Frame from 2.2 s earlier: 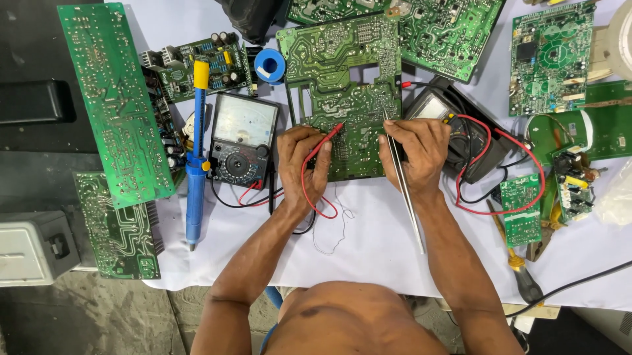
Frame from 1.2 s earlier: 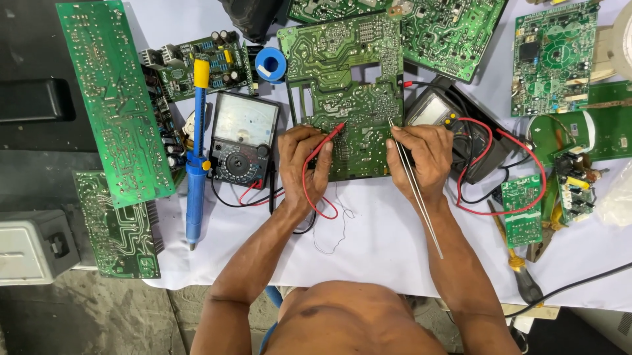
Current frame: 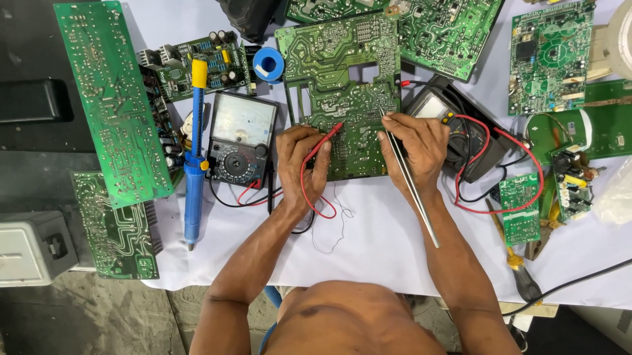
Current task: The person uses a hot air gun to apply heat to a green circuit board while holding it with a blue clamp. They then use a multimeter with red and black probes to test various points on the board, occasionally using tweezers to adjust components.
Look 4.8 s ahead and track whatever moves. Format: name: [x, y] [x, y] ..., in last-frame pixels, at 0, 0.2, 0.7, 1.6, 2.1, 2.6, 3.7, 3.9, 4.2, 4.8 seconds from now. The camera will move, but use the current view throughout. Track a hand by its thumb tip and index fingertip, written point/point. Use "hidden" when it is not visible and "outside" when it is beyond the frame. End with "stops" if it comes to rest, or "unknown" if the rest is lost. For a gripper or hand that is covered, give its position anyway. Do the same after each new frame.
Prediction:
long metal tweezers: [409, 178] [403, 180] [385, 190] [379, 206] [370, 204] [367, 203] [374, 196] [375, 201] [367, 199] [366, 198]
red multimeter probe: [329, 136] [328, 137] [323, 137] [324, 156] [321, 157] [322, 156] [315, 151] [317, 152] [318, 148] [318, 147]
left hand: [327, 143]/[325, 138] [327, 143]/[326, 138] [321, 144]/[320, 141] [323, 160]/[318, 165] [323, 155]/[317, 167] [330, 153]/[319, 160] [328, 146]/[327, 138] [331, 147]/[329, 141] [330, 143]/[330, 135] [331, 143]/[330, 135]
right hand: [380, 130]/[382, 122] [378, 129]/[379, 122] [357, 142]/[359, 137] [347, 171]/[350, 155] [344, 164]/[347, 153] [343, 160]/[346, 150] [345, 155]/[348, 144] stops

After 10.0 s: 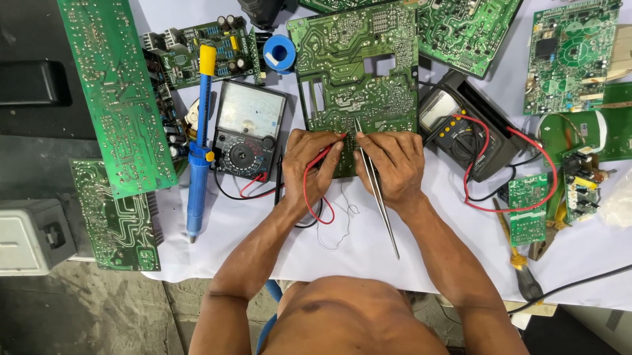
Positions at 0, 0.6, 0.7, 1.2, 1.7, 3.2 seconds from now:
long metal tweezers: [377, 189] [385, 201] [388, 201] [390, 198] [394, 203] [394, 201]
right hand: [356, 152]/[358, 139] [359, 158]/[361, 148] [362, 159]/[363, 149] [364, 159]/[361, 153] stops

